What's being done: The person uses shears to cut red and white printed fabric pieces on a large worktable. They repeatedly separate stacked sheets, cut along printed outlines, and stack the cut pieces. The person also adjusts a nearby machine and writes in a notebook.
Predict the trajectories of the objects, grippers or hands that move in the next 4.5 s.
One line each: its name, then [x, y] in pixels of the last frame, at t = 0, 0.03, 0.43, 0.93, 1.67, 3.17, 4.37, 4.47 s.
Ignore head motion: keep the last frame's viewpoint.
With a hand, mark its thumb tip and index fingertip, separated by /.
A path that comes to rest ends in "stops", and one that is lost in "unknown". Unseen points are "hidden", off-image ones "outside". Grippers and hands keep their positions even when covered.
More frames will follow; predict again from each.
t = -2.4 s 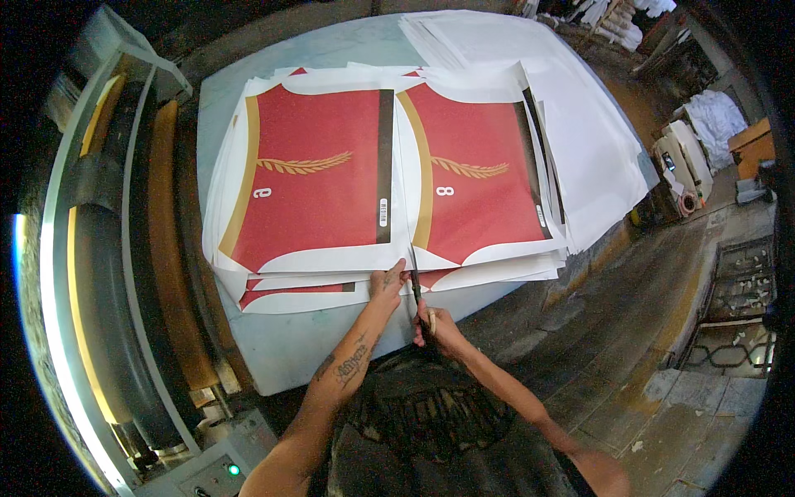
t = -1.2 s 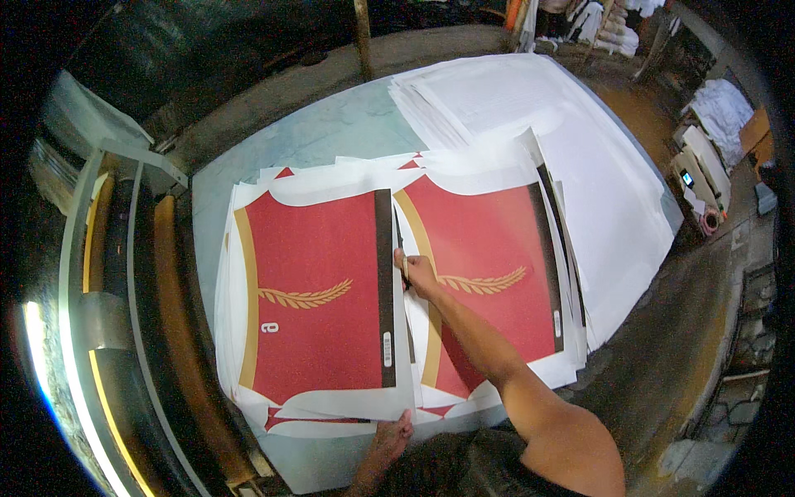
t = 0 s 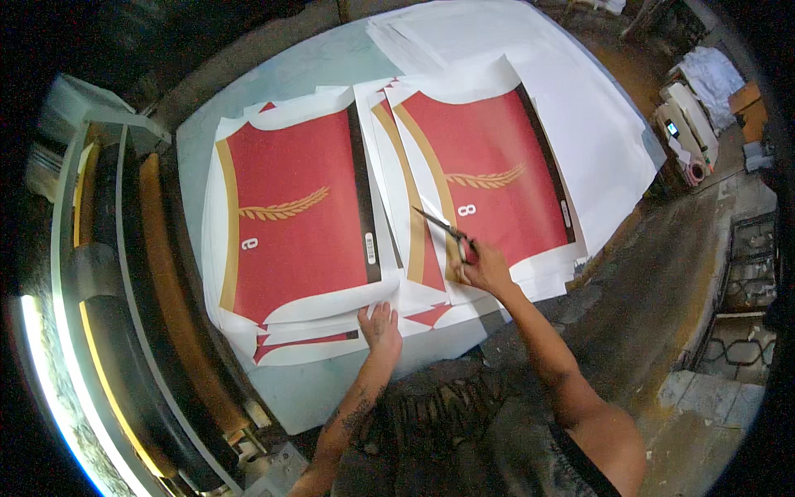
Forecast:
black-handled shears: [452, 232] [452, 247] [439, 332] [420, 325] [409, 304] [368, 93] [413, 336] [416, 339]
left hand: [379, 308]/[367, 303] [378, 308]/[365, 304] [392, 313]/[385, 310] [398, 296]/[393, 294] [391, 298]/[388, 299] [397, 339]/[396, 332] [442, 258]/[402, 237] [441, 259]/[401, 237]
right hand: [456, 265]/[471, 255] [458, 279]/[471, 270] [448, 351]/[453, 365] [424, 343]/[422, 360] [408, 317]/[410, 336] [363, 92]/[367, 115] [426, 347]/[429, 336] [440, 334]/[444, 321]

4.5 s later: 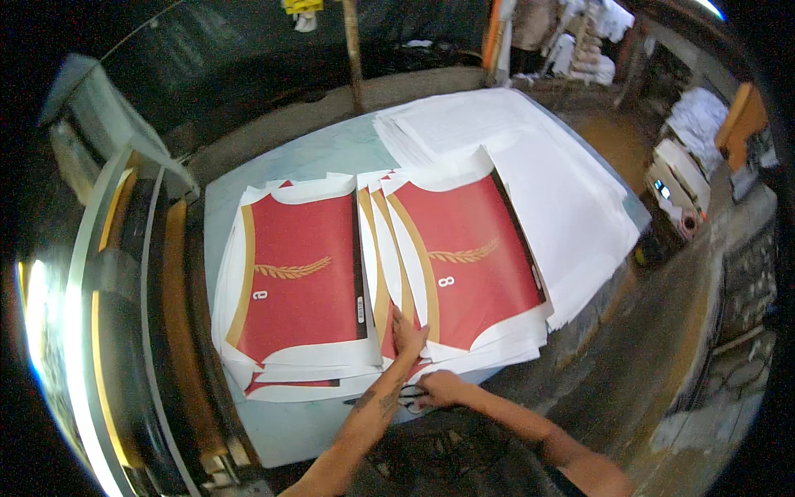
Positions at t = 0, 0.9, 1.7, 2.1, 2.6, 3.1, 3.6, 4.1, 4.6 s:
red jersey print sheet number 8: [462, 258] [447, 252] [294, 277] [291, 285] [290, 288] [297, 285] [302, 265] [387, 296] [415, 279]
left hand: [427, 326]/[393, 306] [409, 293]/[390, 273] [250, 335]/[240, 324] [245, 346]/[232, 331] [236, 347]/[225, 330] [283, 361]/[273, 365] [240, 348]/[253, 336] [350, 336]/[327, 327] [345, 315]/[331, 309]
right hand: [424, 390]/[428, 380] [477, 352]/[474, 323] [351, 359]/[341, 346] [316, 374]/[309, 353] [296, 374]/[287, 351] [300, 369]/[294, 349] [319, 324]/[315, 317] [489, 331]/[484, 317] [493, 340]/[513, 321]

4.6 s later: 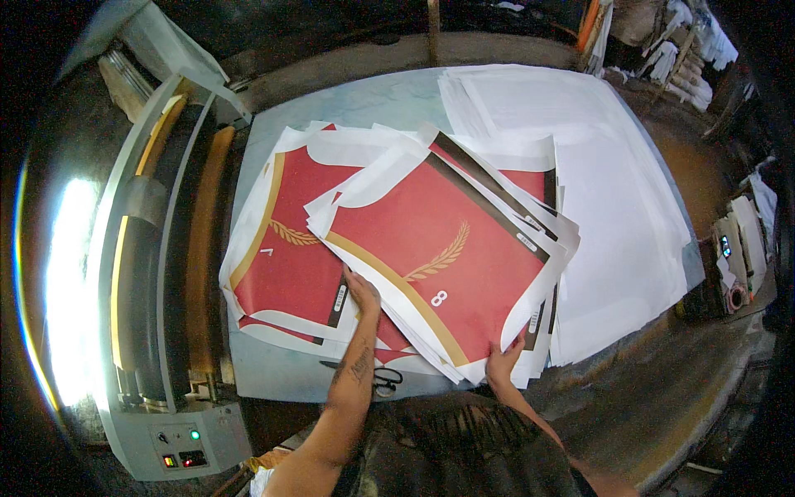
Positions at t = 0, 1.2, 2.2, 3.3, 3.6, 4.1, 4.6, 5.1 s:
red jersey print sheet number 8: [437, 252] [440, 256] [442, 252] [556, 241] [573, 238] [580, 234] [626, 236] [663, 183]
red jersey print sheet number 6: [532, 186] [532, 186] [532, 186] [532, 186] [532, 186] [532, 186] [532, 186] [439, 265]
left hand: [354, 270]/[343, 261] [322, 212]/[323, 210] [369, 274]/[343, 269] [501, 283]/[491, 275] [533, 269]/[507, 256] [543, 270]/[518, 254] [594, 259]/[579, 241] [502, 251]/[491, 243]
right hand: [491, 343]/[519, 330] [501, 354]/[523, 345] [469, 349]/[475, 341] [596, 307]/[594, 299] [604, 310]/[605, 305] [602, 310]/[603, 307] [662, 274]/[662, 274] [691, 230]/[694, 214]

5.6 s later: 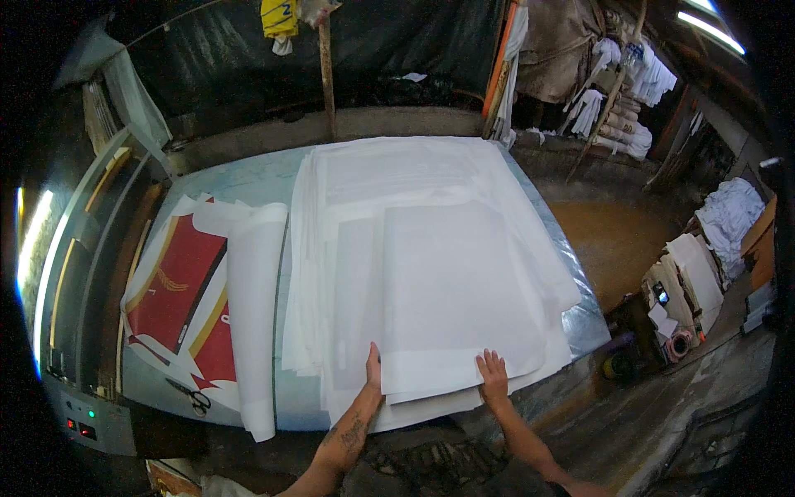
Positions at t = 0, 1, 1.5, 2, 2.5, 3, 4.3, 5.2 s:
red jersey print sheet number 8: [457, 292] [434, 310] [442, 314] [451, 312] [453, 313] [445, 311] [396, 315] [396, 315]
red jersey print sheet number 6: [238, 317] [238, 317] [238, 317] [238, 317] [238, 317] [238, 317] [265, 313] [256, 306]
left hand: [375, 342]/[398, 341] [346, 367]/[326, 349] [352, 368]/[339, 352] [352, 367]/[337, 350] [352, 366]/[336, 348] [357, 370]/[338, 350] [213, 361]/[208, 361] [174, 338]/[168, 335]
right hand: [488, 374]/[479, 357] [452, 394]/[443, 376] [472, 395]/[465, 374] [519, 362]/[531, 344] [531, 347]/[530, 340] [494, 362]/[507, 341] [361, 360]/[365, 341] [212, 408]/[211, 399]

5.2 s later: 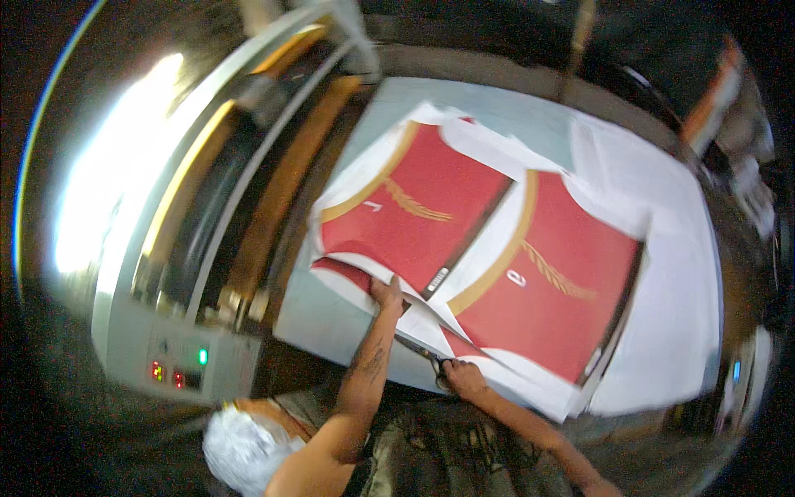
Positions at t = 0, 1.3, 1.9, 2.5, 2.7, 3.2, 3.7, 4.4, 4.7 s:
black-handled shears: [432, 360] [442, 309] [487, 235] [532, 153] [528, 190] [539, 288] [430, 361] [443, 314] [469, 273]
red jersey print sheet number 6: [553, 276] [552, 280] [557, 270] [563, 263] [563, 263] [579, 283] stops
left hand: [393, 277]/[379, 269] [430, 317]/[426, 309] [417, 314]/[413, 309] [404, 339]/[400, 337] [410, 318]/[402, 311] [412, 310]/[391, 304] [435, 306]/[433, 301] [432, 311]/[430, 308] [428, 310]/[427, 309]
right hand: [448, 377]/[450, 366] [438, 310]/[428, 330] [481, 235]/[470, 256] [527, 150]/[523, 168] [516, 196]/[523, 210] [530, 311]/[546, 309] [431, 376]/[414, 388] [438, 314]/[429, 336] [464, 272]/[452, 292]

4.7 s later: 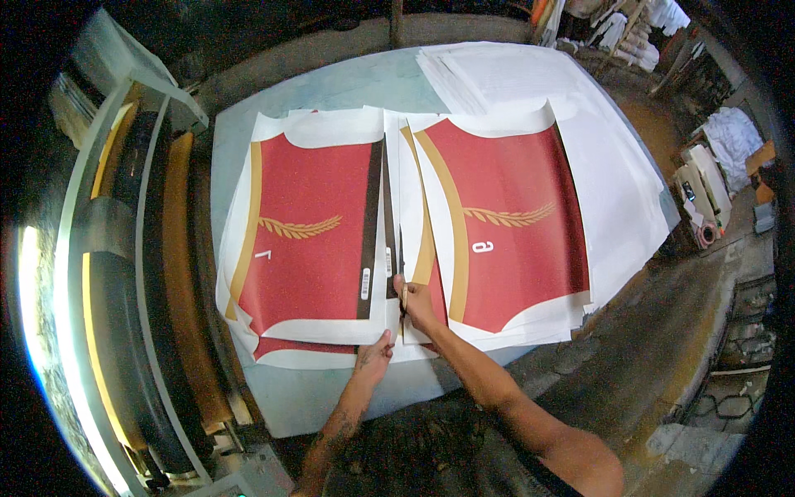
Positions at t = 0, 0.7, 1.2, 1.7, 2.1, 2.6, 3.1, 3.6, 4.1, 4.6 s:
black-handled shears: [402, 276] [400, 161] [382, 140] [443, 372] stops
red jersey print sheet number 7: [313, 230] [314, 234] [315, 242] [315, 229] [320, 238] [398, 240] [511, 215] [494, 220] [496, 215] [473, 214]
left hand: [387, 331]/[385, 329] [394, 362]/[386, 358] [370, 354]/[370, 351] [332, 324]/[330, 319] [352, 327]/[341, 315] [299, 346]/[299, 336] [442, 300]/[415, 286] [435, 299]/[417, 276] [446, 255]/[431, 235] [403, 283]/[380, 266]
right hand: [396, 277]/[397, 300] [395, 163]/[396, 187] [381, 159]/[391, 177] [468, 385]/[464, 373] [405, 283]/[403, 290] [481, 246]/[486, 230] [571, 259]/[577, 243] [568, 254]/[571, 232] [505, 306]/[500, 286] [468, 323]/[466, 298]

